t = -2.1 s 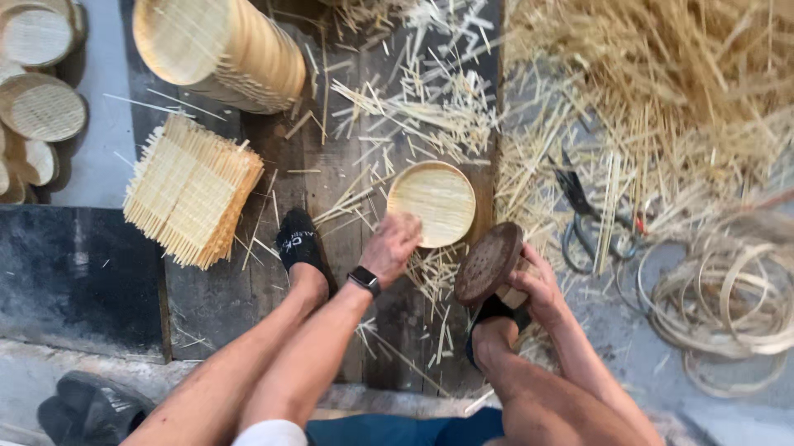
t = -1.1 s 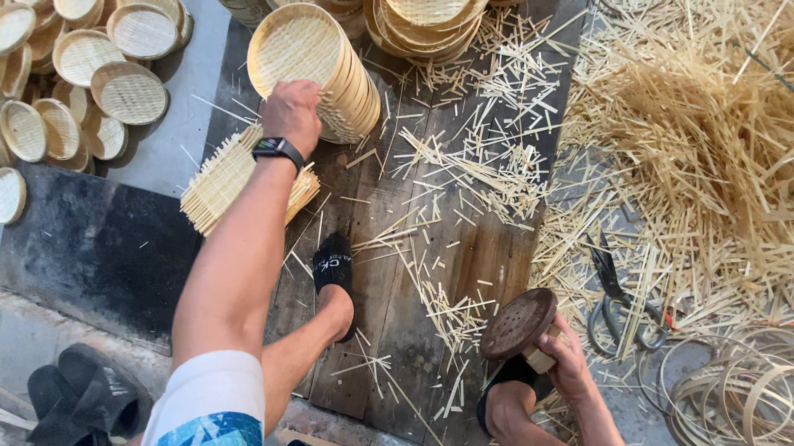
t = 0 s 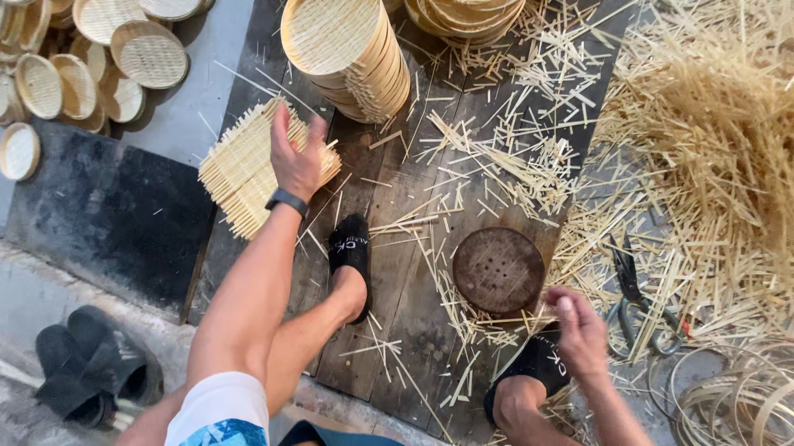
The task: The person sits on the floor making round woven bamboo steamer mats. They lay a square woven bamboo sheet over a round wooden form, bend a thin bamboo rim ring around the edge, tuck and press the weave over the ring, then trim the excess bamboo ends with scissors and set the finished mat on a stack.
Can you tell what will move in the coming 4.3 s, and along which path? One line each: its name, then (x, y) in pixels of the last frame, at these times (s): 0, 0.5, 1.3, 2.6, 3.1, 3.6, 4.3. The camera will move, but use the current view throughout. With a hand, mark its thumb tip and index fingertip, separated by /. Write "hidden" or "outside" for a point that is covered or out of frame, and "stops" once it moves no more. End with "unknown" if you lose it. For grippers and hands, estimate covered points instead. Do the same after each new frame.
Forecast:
round woven bamboo tray: (331, 27) (331, 27) (354, 35) (331, 46) stops
woven bamboo sheet: (254, 170) (254, 170) (254, 170) (285, 169) (350, 143) (506, 276) (476, 273)
left hand: (320, 126)/(282, 109) (269, 61)/(304, 41) (287, 50)/(296, 37) (324, 209)/(315, 189) (333, 176)/(342, 173) (468, 296)/(463, 263) (436, 266)/(434, 251)
right hand: (563, 299)/(551, 291) outside outside/(412, 34) (549, 341)/(533, 342) (562, 317)/(538, 318) (534, 286)/(539, 273) (528, 292)/(551, 280)

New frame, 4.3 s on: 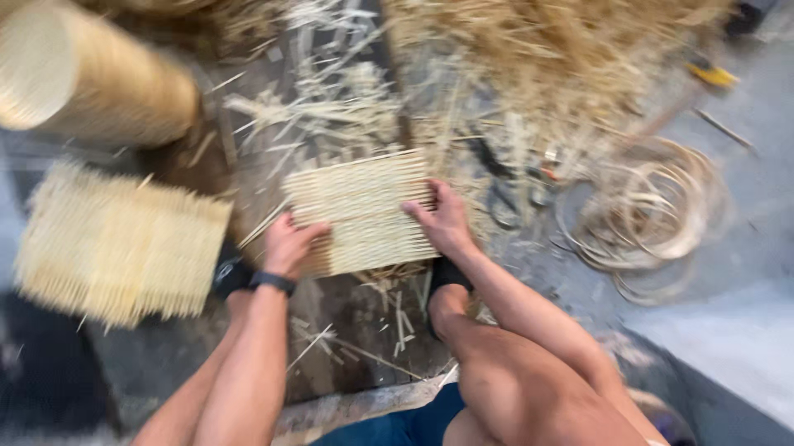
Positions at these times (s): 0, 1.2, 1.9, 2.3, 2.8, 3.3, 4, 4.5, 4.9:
thin bamboo rim ring: hidden (435, 218) (381, 242) (355, 217) (358, 212) (373, 199) (373, 199) (378, 198) (376, 205)
left hand: (324, 226)/(317, 214) (363, 179)/(390, 185) (295, 152)/(327, 203) (281, 164)/(307, 177) (287, 158)/(291, 187) (329, 197)/(324, 194) (334, 196)/(326, 197) (338, 198)/(330, 198) (337, 185)/(327, 181)
right hand: (406, 202)/(422, 181) (459, 205)/(457, 150) (337, 183)/(344, 157) (387, 131)/(378, 166) (397, 132)/(394, 176) (408, 182)/(414, 173) (410, 183)/(415, 176) (417, 183)/(423, 177) (405, 193)/(411, 174)

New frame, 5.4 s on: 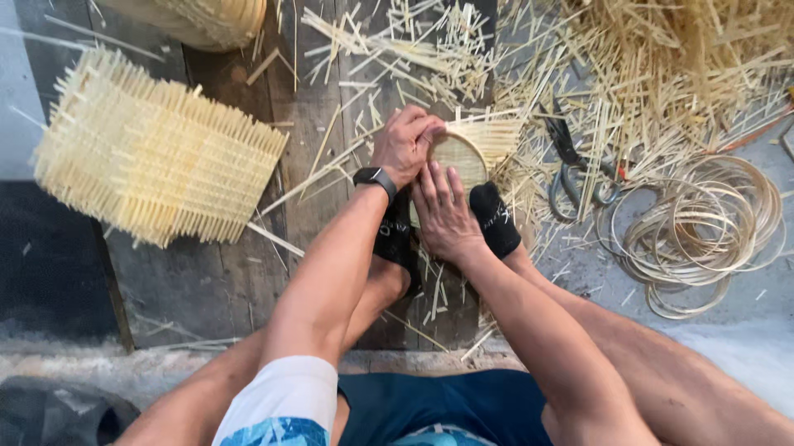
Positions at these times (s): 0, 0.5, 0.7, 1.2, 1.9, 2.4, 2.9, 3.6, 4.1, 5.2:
round wooden form: hidden hidden hidden (441, 152) (436, 159) (442, 161) (439, 156) (451, 166) stops
woven bamboo sheet: (457, 161) (442, 178) (443, 180) (454, 174) (455, 159) (455, 155) (450, 153) (466, 161) (469, 167) (472, 168)
large metal scissors: (572, 165) (572, 165) (572, 165) (572, 165) (572, 165) (559, 178) (501, 200) (523, 170) (542, 162) (516, 163)
left hand: (440, 127)/(439, 125) (437, 128)/(430, 132) (430, 121)/(425, 127) (421, 192)/(436, 181) (458, 182)/(433, 129) (456, 201)/(443, 131) (460, 185)/(440, 133) (466, 195)/(454, 144) (449, 203)/(464, 155) (444, 196)/(455, 141)
right hand: (417, 222)/(417, 175) (454, 135)/(455, 140) (456, 127)/(454, 128) (577, 204)/(573, 191) (718, 67)/(711, 69) (550, 207)/(562, 199) (483, 211)/(492, 224) (522, 182)/(546, 176) (536, 171)/(563, 158) (530, 168)/(546, 158)

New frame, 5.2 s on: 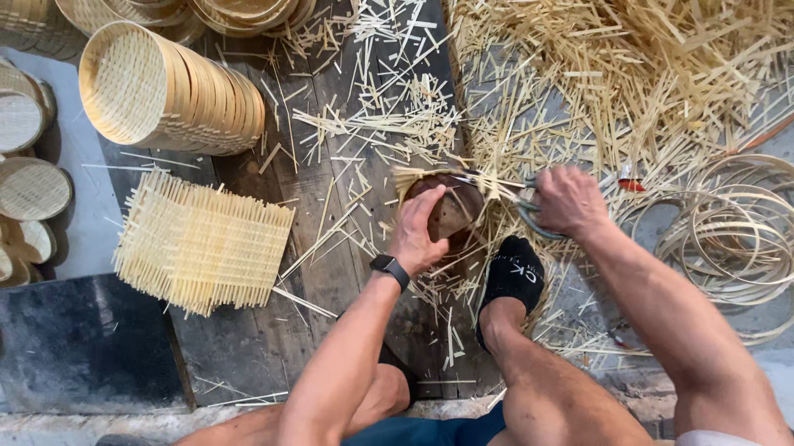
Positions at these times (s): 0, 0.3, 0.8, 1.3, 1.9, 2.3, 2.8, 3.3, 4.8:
round wooden form: (447, 213) (449, 219) (446, 214) (443, 218) (437, 214) (441, 217) (444, 223) (435, 224) (442, 223)
large metal scissors: (515, 195) (507, 199) (505, 199) (498, 196) (503, 193) (496, 192) (499, 191) (562, 164) (562, 166)
left hand: (443, 239)/(442, 187) (431, 245)/(456, 198) (467, 233)/(424, 186) (447, 247)/(438, 185) (454, 237)/(416, 186) (450, 243)/(427, 187) (430, 251)/(449, 196) (407, 187)/(399, 190) (407, 226)/(413, 232)
right hand: (535, 196)/(551, 183) (519, 212)/(544, 184) (528, 199)/(543, 179) (514, 198)/(534, 182) (523, 206)/(536, 184) (512, 202)/(532, 184) (518, 198)/(537, 178) (550, 209)/(589, 188) (482, 232)/(474, 230)

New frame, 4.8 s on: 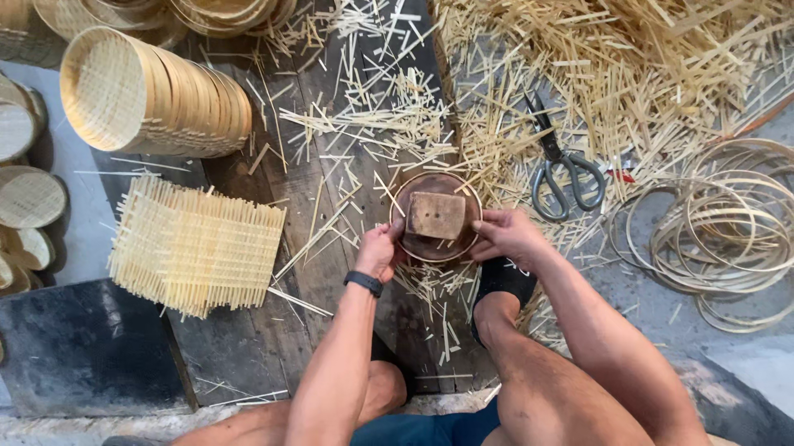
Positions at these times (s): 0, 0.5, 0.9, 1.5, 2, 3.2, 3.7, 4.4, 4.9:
round wooden form: (435, 217) (436, 217) (440, 219) (506, 205) (472, 236) (479, 221) (441, 196) (422, 188) (422, 188)
woven bamboo sheet: (435, 217) (435, 217) (418, 203) (394, 206) (389, 172) (76, 64) (59, 83) stops
woven bamboo sheet: (217, 250) (217, 250) (217, 250) (217, 250) (217, 250) (217, 250) (217, 250) (205, 232) (320, 205)
left hand: (401, 221)/(408, 226) (412, 240)/(420, 235) (408, 229)/(405, 213) (348, 184)/(360, 206) (405, 221)/(411, 205) (151, 114)/(151, 108) (402, 187)/(405, 185) (272, 245)/(219, 216) (357, 237)/(358, 209)
right hand: (476, 224)/(468, 223) (469, 233)/(468, 209) (471, 217)/(476, 200) (533, 214)/(509, 198) (498, 244)/(482, 217) (508, 229)/(488, 214) (481, 196)/(458, 182) (484, 199)/(477, 206) (501, 179)/(482, 185)

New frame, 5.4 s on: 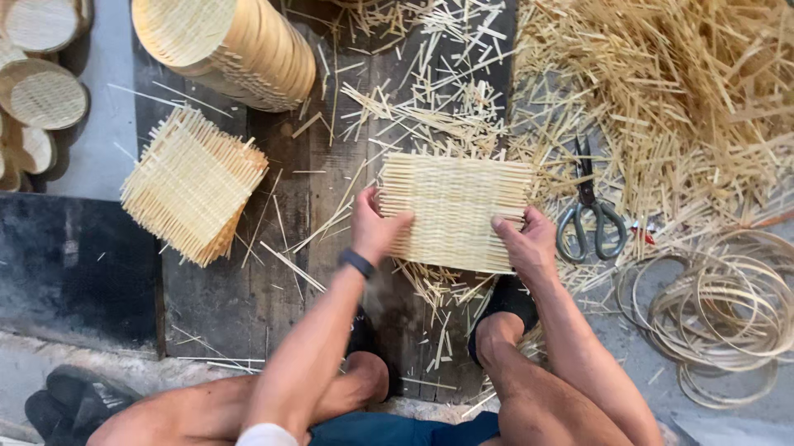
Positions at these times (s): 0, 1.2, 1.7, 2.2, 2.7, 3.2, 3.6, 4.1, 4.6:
thin bamboo rim ring: hidden (715, 288) (581, 291) (470, 343) (455, 223) (448, 243) (445, 216) (455, 204) (451, 202)
left hand: (411, 218)/(388, 194) (410, 213)/(406, 198) (501, 218)/(524, 210) (449, 201)/(459, 265) (366, 175)/(408, 180) (401, 175)/(393, 194) (381, 166)/(396, 173) (413, 194)/(409, 183) (412, 192)/(405, 187)
right hand: (495, 219)/(499, 208) (745, 308)/(753, 309) (545, 347)/(577, 295) (471, 293)/(465, 281) (525, 170)/(509, 158) (510, 188)/(515, 223) (517, 203)/(506, 196) (502, 204)/(510, 193) (500, 202)/(508, 194)

